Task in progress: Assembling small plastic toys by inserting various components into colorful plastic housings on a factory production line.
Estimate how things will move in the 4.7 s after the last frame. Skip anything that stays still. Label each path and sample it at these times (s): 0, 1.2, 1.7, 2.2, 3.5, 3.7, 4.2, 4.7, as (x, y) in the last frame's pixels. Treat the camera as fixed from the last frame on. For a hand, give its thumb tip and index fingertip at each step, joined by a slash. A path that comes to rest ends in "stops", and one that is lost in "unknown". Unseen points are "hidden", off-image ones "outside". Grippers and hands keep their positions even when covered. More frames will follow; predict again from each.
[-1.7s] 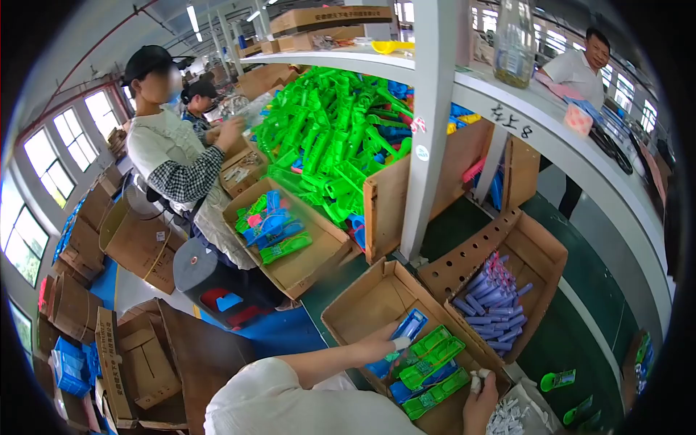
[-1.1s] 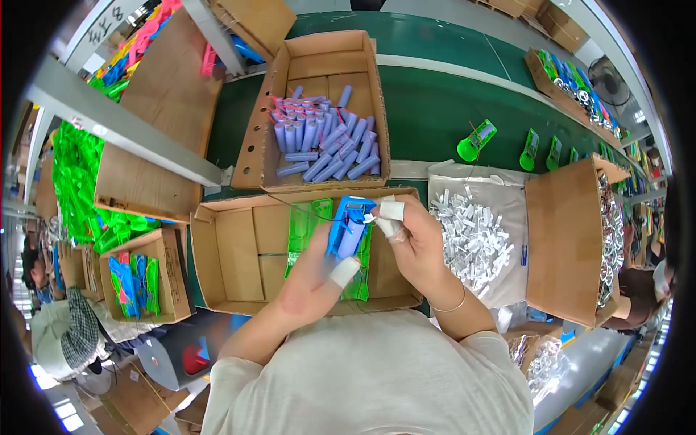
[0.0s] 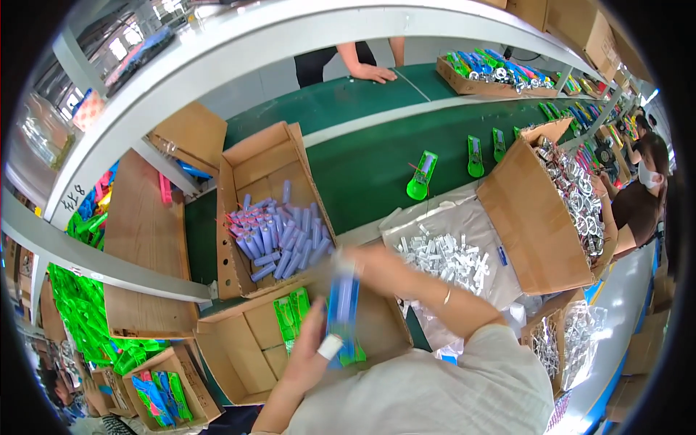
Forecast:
blue plastic housing: (343, 304) (399, 182) stops
left hand: (337, 335)/(319, 303) (285, 343)/(277, 332) (280, 341)/(275, 329) (274, 338)/(264, 328) (264, 339)/(260, 334) (266, 338)/(262, 332) stops
right hand: (345, 268)/(340, 262) (415, 188)/(416, 184) (391, 229)/(394, 220) (410, 275)/(431, 252) (425, 283)/(436, 247) (399, 302)/(401, 270) (392, 310)/(389, 277) (420, 297)/(435, 259)

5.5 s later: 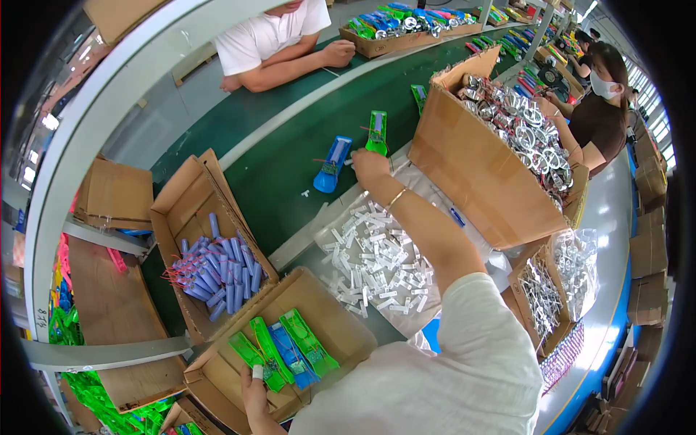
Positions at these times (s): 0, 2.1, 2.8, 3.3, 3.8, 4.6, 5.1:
green plastic housing: (248, 353) (254, 358) (257, 357) (224, 361) (224, 355) (225, 355) (256, 335)
purple cylindrical battery: hidden hidden hidden hidden hidden (218, 281) (255, 324)
left hand: (257, 367)/(253, 360) (270, 366)/(262, 360) (280, 363)/(274, 357) (257, 363)/(237, 348) (257, 356)/(239, 338) (262, 355)/(242, 340) (293, 348)/(266, 320)

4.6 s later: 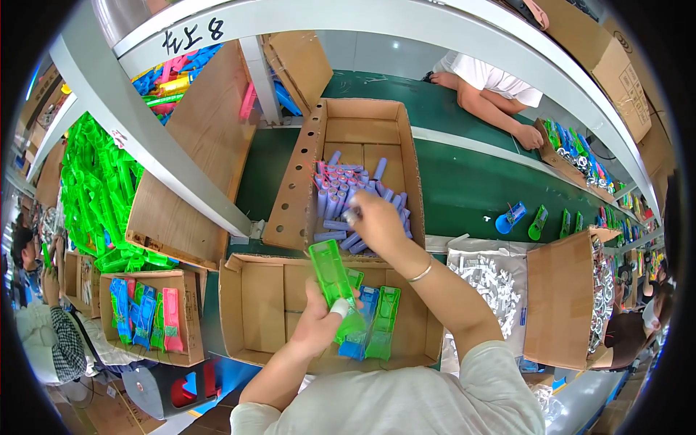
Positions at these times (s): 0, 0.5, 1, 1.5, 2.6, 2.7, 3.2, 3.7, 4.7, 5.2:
green plastic housing: (333, 282) (372, 286) (367, 297) (369, 299) (386, 305) (386, 305) (387, 307) (383, 302) (386, 308) (466, 224)
green plastic housing: (353, 282) (353, 282) (353, 282) (353, 282) (353, 282) (353, 282) (353, 282) (353, 282) (353, 282) (345, 304)
purple cylindrical battery: (353, 213) (380, 278) (371, 290) (372, 292) (389, 301) (389, 302) (391, 300) (385, 293) (391, 295) (475, 214)
left hand: (345, 304)/(336, 277) (374, 318)/(372, 278) (370, 303)/(373, 292) (373, 306)/(374, 289) (386, 320)/(384, 301) (387, 322)/(383, 303) (390, 316)/(389, 303) (386, 308)/(389, 295) (385, 313)/(386, 291) (341, 316)/(326, 285)
right hand: (351, 217)/(355, 206) (387, 320)/(388, 305) (429, 287)/(436, 285) (456, 273)/(458, 270) (407, 281)/(413, 274) (408, 280)/(413, 272) (403, 282)/(395, 273) (402, 280)/(409, 268) (403, 274)/(400, 259) (487, 204)/(482, 196)

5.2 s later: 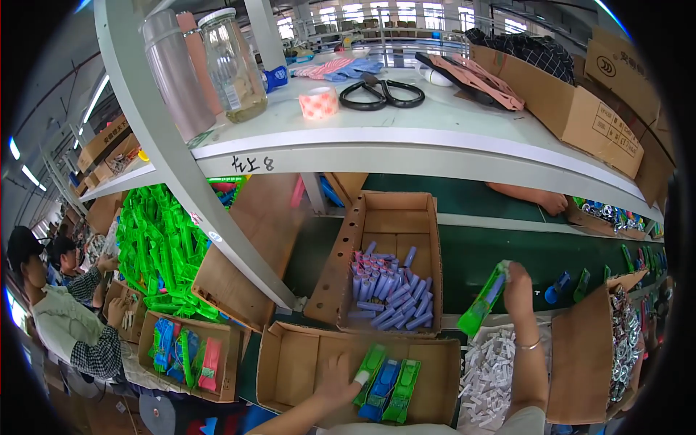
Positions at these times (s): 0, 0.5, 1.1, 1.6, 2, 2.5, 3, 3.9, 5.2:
green plastic housing: (485, 299) (522, 290) stops
green plastic housing: (370, 371) (355, 373) (377, 340) (369, 342) (345, 353) (351, 356) (374, 354) (395, 355) (425, 364)
purple cylindrical battery: hidden hidden hidden hidden hidden hidden (382, 322) (398, 347) (429, 358)
left hand: (366, 382)/(355, 354) (354, 389)/(354, 373) (381, 373)/(389, 345) (374, 373)/(382, 349) (348, 364)/(341, 345) (359, 373)/(353, 345) (379, 374)/(375, 336) (383, 362)/(386, 348) (419, 377)/(420, 356)
right hand: (506, 277)/(501, 271) (506, 275)/(510, 259) (388, 351)/(395, 338) (382, 364)/(388, 355) (361, 382)/(361, 374) (365, 293)/(365, 286) (389, 336)/(395, 321) (454, 349)/(460, 344) (447, 350)/(450, 344)

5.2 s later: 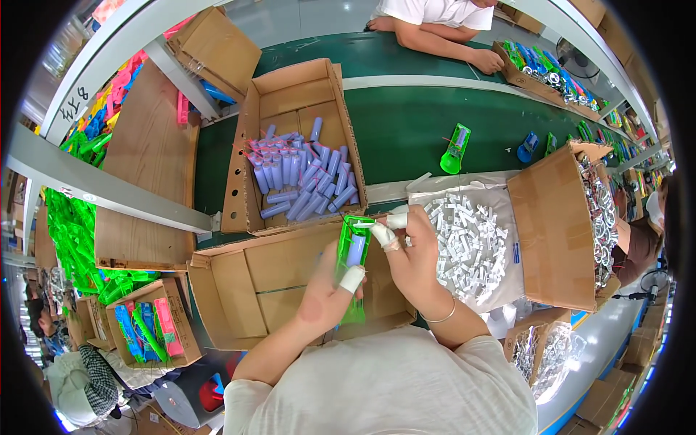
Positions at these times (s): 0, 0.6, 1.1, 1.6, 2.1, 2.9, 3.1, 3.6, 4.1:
green plastic housing: (353, 258) (350, 262) (404, 154) (432, 151) stops
blue plastic housing: hidden hidden (323, 286) (314, 250) (296, 249) (309, 263) (312, 262) (328, 254) (316, 265)
purple cylindrical battery: (356, 250) (353, 255) (413, 147) (442, 144) stops
purple cylindrical battery: hidden hidden hidden hidden hidden (322, 182) (330, 180) (330, 246) (314, 251)
left hand: (360, 272)/(356, 245) (355, 276)/(355, 249) (321, 300)/(317, 274) (328, 269)/(319, 238) (303, 258)/(287, 229) (324, 279)/(305, 243) (328, 279)/(307, 242) (340, 284)/(321, 239) (317, 267)/(310, 244)
right hand: (386, 232)/(387, 224) (365, 234)/(364, 218) (434, 136)/(433, 131) (345, 234)/(348, 227) (319, 275)/(320, 264) (323, 189)/(333, 176) (330, 195)/(333, 183) (348, 284)/(342, 273) (405, 225)/(407, 221)

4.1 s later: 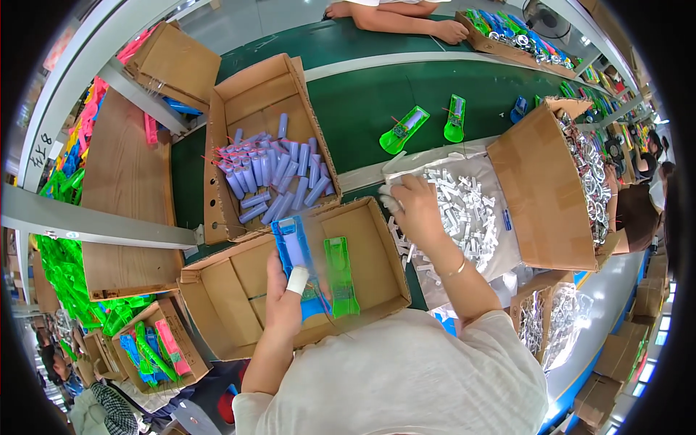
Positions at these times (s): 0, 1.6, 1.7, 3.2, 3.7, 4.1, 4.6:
blue plastic housing: (297, 263) (363, 282) (366, 281) (379, 136) stops
green plastic housing: (340, 276) (340, 276) (340, 276) (301, 272) (309, 244) (296, 237) (284, 257)
purple cylindrical battery: (295, 249) (366, 273) (368, 272) (387, 126) stops
left hand: (300, 265)/(290, 242) (370, 299)/(361, 260) (372, 298)/(364, 259) (311, 290)/(300, 255) (325, 272)/(310, 233) (314, 263)/(301, 226) (293, 269)/(280, 247)
right hand: (385, 208)/(386, 203) (385, 251)/(383, 237) (386, 249)/(383, 237) (627, 219)/(629, 210) (343, 250)/(341, 230) (319, 242)/(329, 236) (308, 279)/(307, 267)

